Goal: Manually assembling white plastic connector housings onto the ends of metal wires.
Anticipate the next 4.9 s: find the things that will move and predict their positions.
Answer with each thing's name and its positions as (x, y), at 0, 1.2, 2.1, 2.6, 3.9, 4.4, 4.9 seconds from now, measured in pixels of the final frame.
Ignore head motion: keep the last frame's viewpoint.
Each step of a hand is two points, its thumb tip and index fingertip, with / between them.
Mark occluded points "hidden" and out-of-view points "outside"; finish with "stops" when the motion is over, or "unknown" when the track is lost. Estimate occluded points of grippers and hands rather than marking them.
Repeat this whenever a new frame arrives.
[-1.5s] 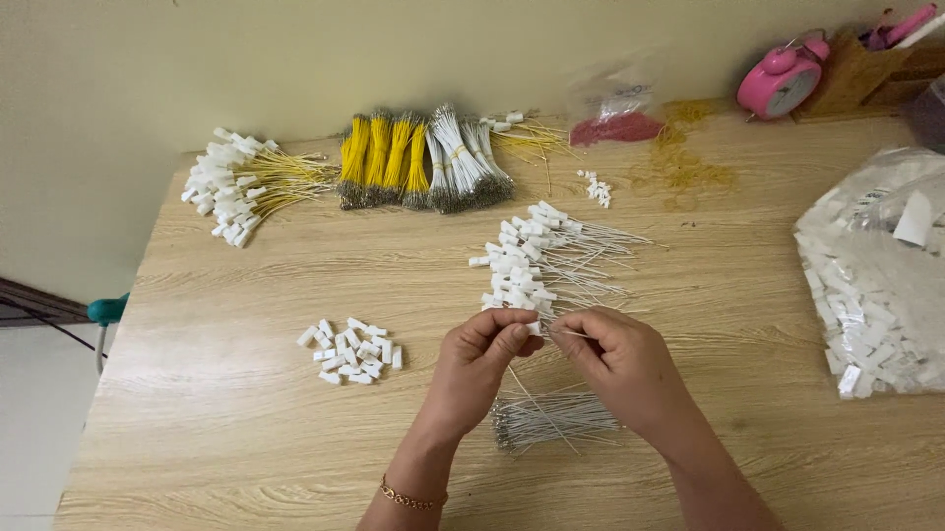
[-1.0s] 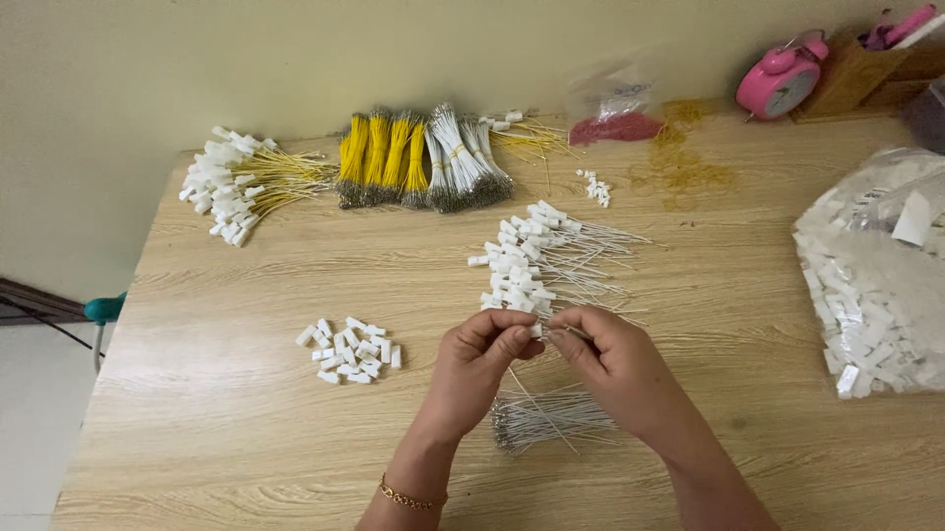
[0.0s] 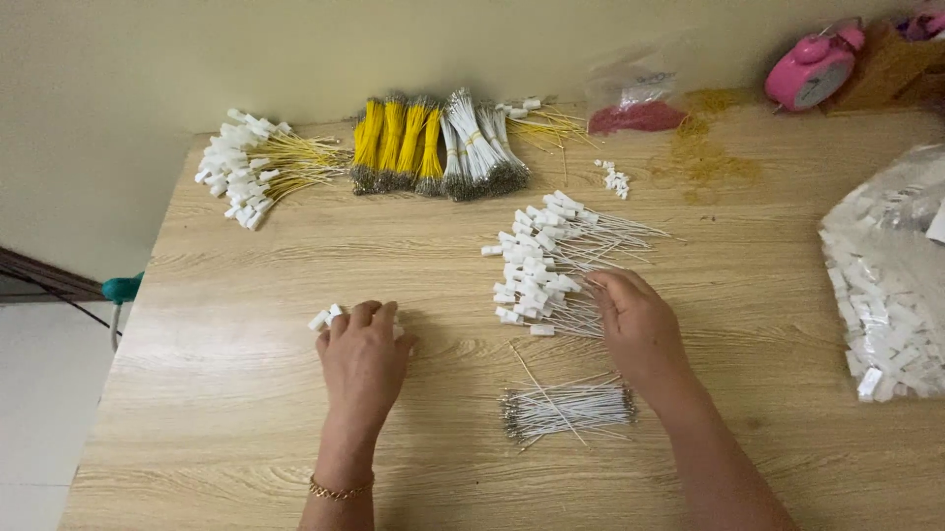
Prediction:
white plastic connector housing: hidden (499, 311) (534, 332) (537, 332) (539, 332) (548, 333) (548, 333)
white plastic connector housing: hidden (416, 352) (416, 352) (416, 352) (476, 330) (537, 319) (542, 322)
white wire with metal tip: hidden (599, 326) (569, 336) (567, 335) hidden hidden hidden
white wire with metal tip: (548, 395) (548, 395) (548, 395) (548, 395) hidden (593, 328) (597, 331)
left hand: (406, 340)/(390, 306) (495, 321)/(503, 304) (514, 315)/(542, 323) (518, 312)/(542, 320) (473, 337)/(476, 328) (513, 306)/(542, 312) (514, 308)/(544, 314)
right hand: (598, 290)/(593, 276) (586, 331)/(583, 326) (563, 337)/(568, 344) (560, 337)/(565, 330) (532, 354)/(544, 363) (572, 335)/(576, 326) (575, 338)/(579, 327)

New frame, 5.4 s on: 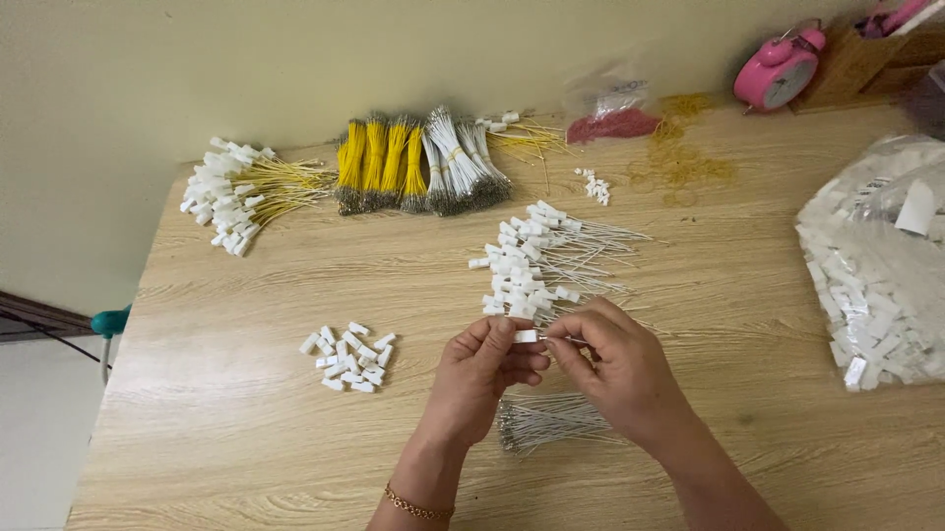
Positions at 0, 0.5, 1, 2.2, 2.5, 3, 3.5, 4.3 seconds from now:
white plastic connector housing: (526, 336) (529, 336) (545, 306) hidden hidden hidden hidden hidden
white wire with metal tip: (570, 341) (568, 340) (580, 315) hidden hidden hidden hidden hidden
left hand: (502, 320)/(530, 327) (507, 321)/(530, 325) (488, 321)/(491, 314) (454, 319)/(456, 306) (535, 333)/(542, 330) (536, 327)/(545, 327) (531, 326)/(544, 313) (529, 336)/(539, 318)
right hand: (550, 348)/(553, 336) (553, 345)/(559, 338) (560, 315)/(561, 313) (568, 340)/(565, 331) (563, 339)/(558, 331) (563, 336)/(556, 329) (564, 336)/(559, 330) (568, 343)/(569, 325)

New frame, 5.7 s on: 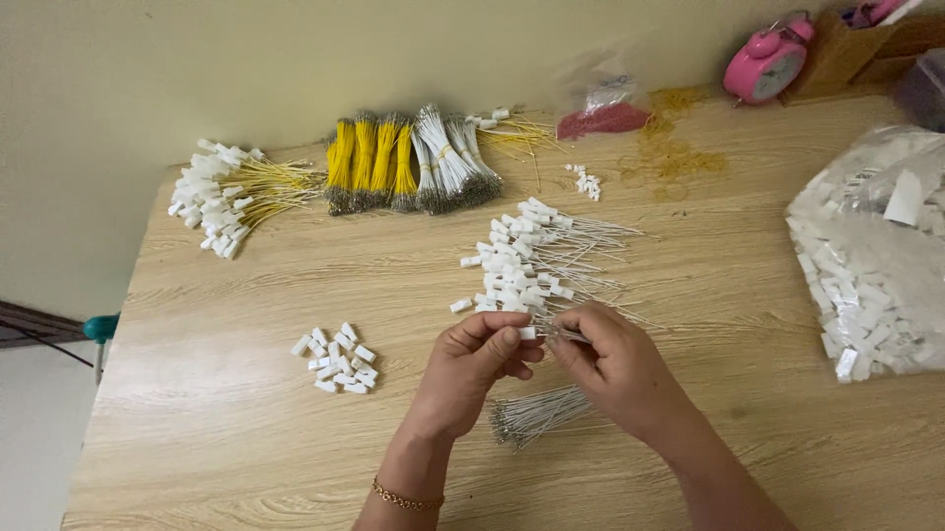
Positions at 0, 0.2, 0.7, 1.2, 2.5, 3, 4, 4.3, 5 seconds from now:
white plastic connector housing: (526, 333) (527, 333) (530, 330) (533, 298) hidden hidden hidden hidden hidden
white plastic connector housing: (461, 305) (461, 305) (461, 305) (461, 305) (461, 305) (461, 305) (506, 299) (530, 300) (540, 307)
small bunch of white wires: (567, 333) (565, 334) (564, 333) hidden (522, 360) (551, 305) (596, 310) (594, 313) (587, 319)
left hand: (510, 330)/(526, 321) (511, 329)/(527, 322) (513, 327)/(528, 319) (521, 300)/(525, 291) (464, 282)/(463, 269) (369, 362)/(362, 350) (510, 319)/(509, 299) (520, 303)/(529, 285) (528, 309)/(530, 300)
right hand: (552, 346)/(556, 326) (551, 348)/(555, 328) (553, 347)/(554, 323) (600, 297)/(585, 288) (523, 365)/(536, 362) (541, 319)/(541, 306) (575, 320)/(571, 315) (574, 322)/(571, 315) (565, 326)/(576, 321)

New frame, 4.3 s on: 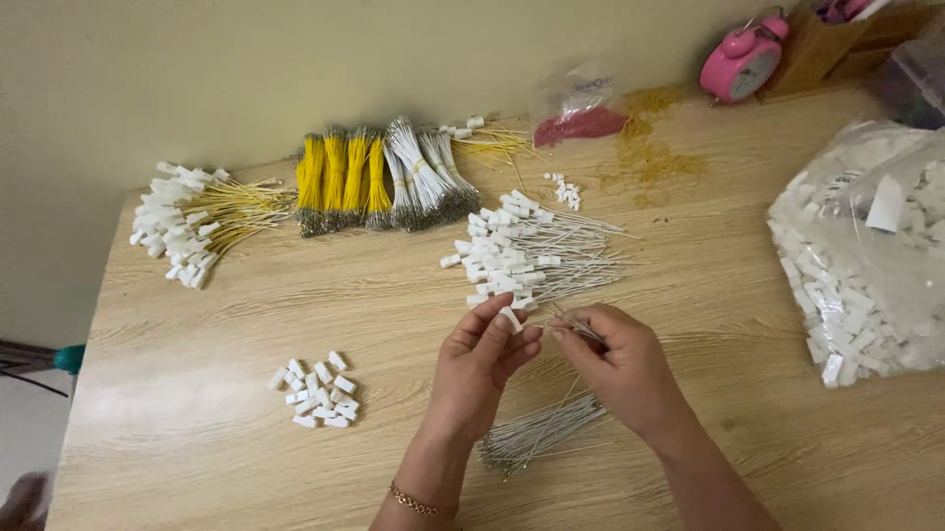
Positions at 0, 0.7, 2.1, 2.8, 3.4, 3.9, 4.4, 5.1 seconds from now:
white plastic connector housing: hidden hidden hidden hidden hidden hidden (484, 325) (506, 344)
small bunch of white wires: (579, 327) (572, 334) (591, 278) (595, 314) (581, 326) (579, 325) (554, 350) (550, 355)
left hand: (503, 318)/(512, 298) (511, 324)/(513, 314) (451, 268)/(449, 255) (300, 366)/(263, 341) (379, 347)/(368, 334) (395, 349)/(383, 338) (479, 332)/(486, 308) (482, 334)/(496, 339)
right hand: (559, 337)/(555, 330) (550, 342)/(561, 336) (583, 283)/(576, 273) (572, 318)/(573, 308) (563, 337)/(561, 330) (561, 335)/(558, 323) (544, 362)/(544, 357) (535, 367)/(538, 357)

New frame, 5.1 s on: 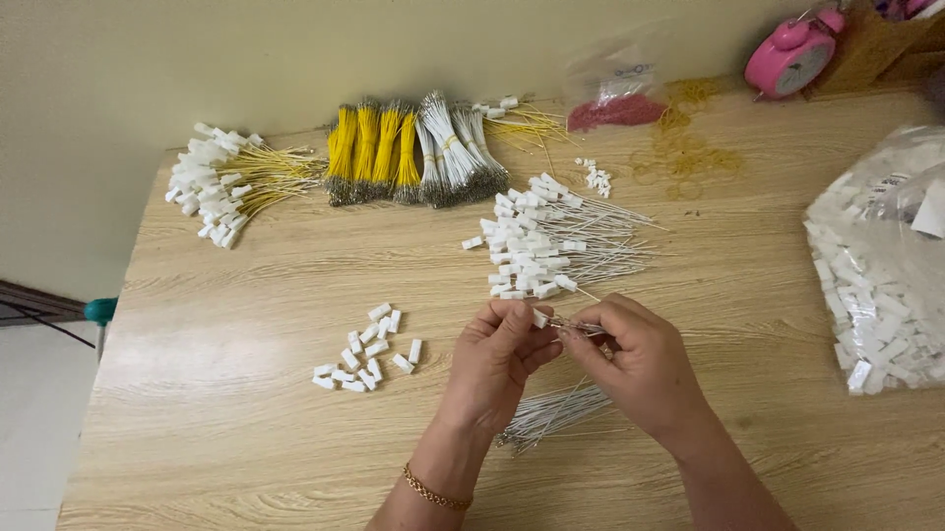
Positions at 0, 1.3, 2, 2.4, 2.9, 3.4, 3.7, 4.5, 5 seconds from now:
white plastic connector housing: (539, 317) (546, 310) (566, 282) stops
small bunch of white wires: (583, 329) (572, 321) (601, 297) (580, 323) (590, 325) (590, 322) (609, 314) (587, 333) (580, 329)
left hand: (515, 306)/(528, 312) (526, 306)/(531, 304) (442, 346)/(442, 337) (539, 325)/(548, 319) (539, 322)/(546, 320) (536, 320)/(549, 319) (534, 318)/(549, 323) (515, 310)/(541, 319) (524, 315)/(541, 319)
right hand: (567, 340)/(571, 331) (560, 324)/(559, 316) (584, 298)/(584, 298) (572, 329)/(566, 322) (568, 333)/(561, 320) (569, 331)/(562, 318) (584, 315)/(574, 308) (562, 339)/(566, 331) (566, 339)/(566, 328)

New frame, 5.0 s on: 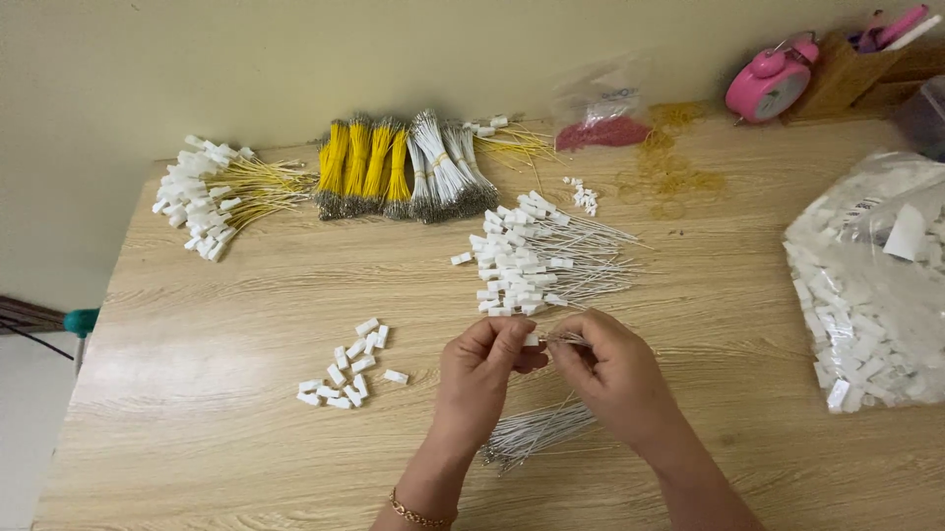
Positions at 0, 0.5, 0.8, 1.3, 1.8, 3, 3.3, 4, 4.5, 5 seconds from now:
white plastic connector housing: (530, 339) (523, 317) hidden hidden hidden hidden hidden hidden hidden hidden
small bunch of white wires: (570, 339) (556, 320) (569, 308) (586, 327) (585, 336) (562, 341) (561, 324) (576, 313) (578, 331) (565, 339)
left hand: (516, 325)/(532, 329) (500, 313)/(499, 304) (377, 330)/(358, 309) (397, 316)/(393, 313) (502, 312)/(526, 319) (505, 315)/(524, 325) (504, 314)/(504, 315) (414, 337)/(408, 326) (512, 337)/(521, 321) (504, 336)/(513, 318)
right hand: (556, 349)/(556, 338) (544, 327)/(542, 319) (562, 315)/(554, 302) (564, 336)/(563, 338) (564, 344)/(555, 337) (546, 346)/(547, 340) (547, 334)/(551, 330) (568, 314)/(560, 310) (559, 337)/(550, 326) (549, 344)/(541, 340)

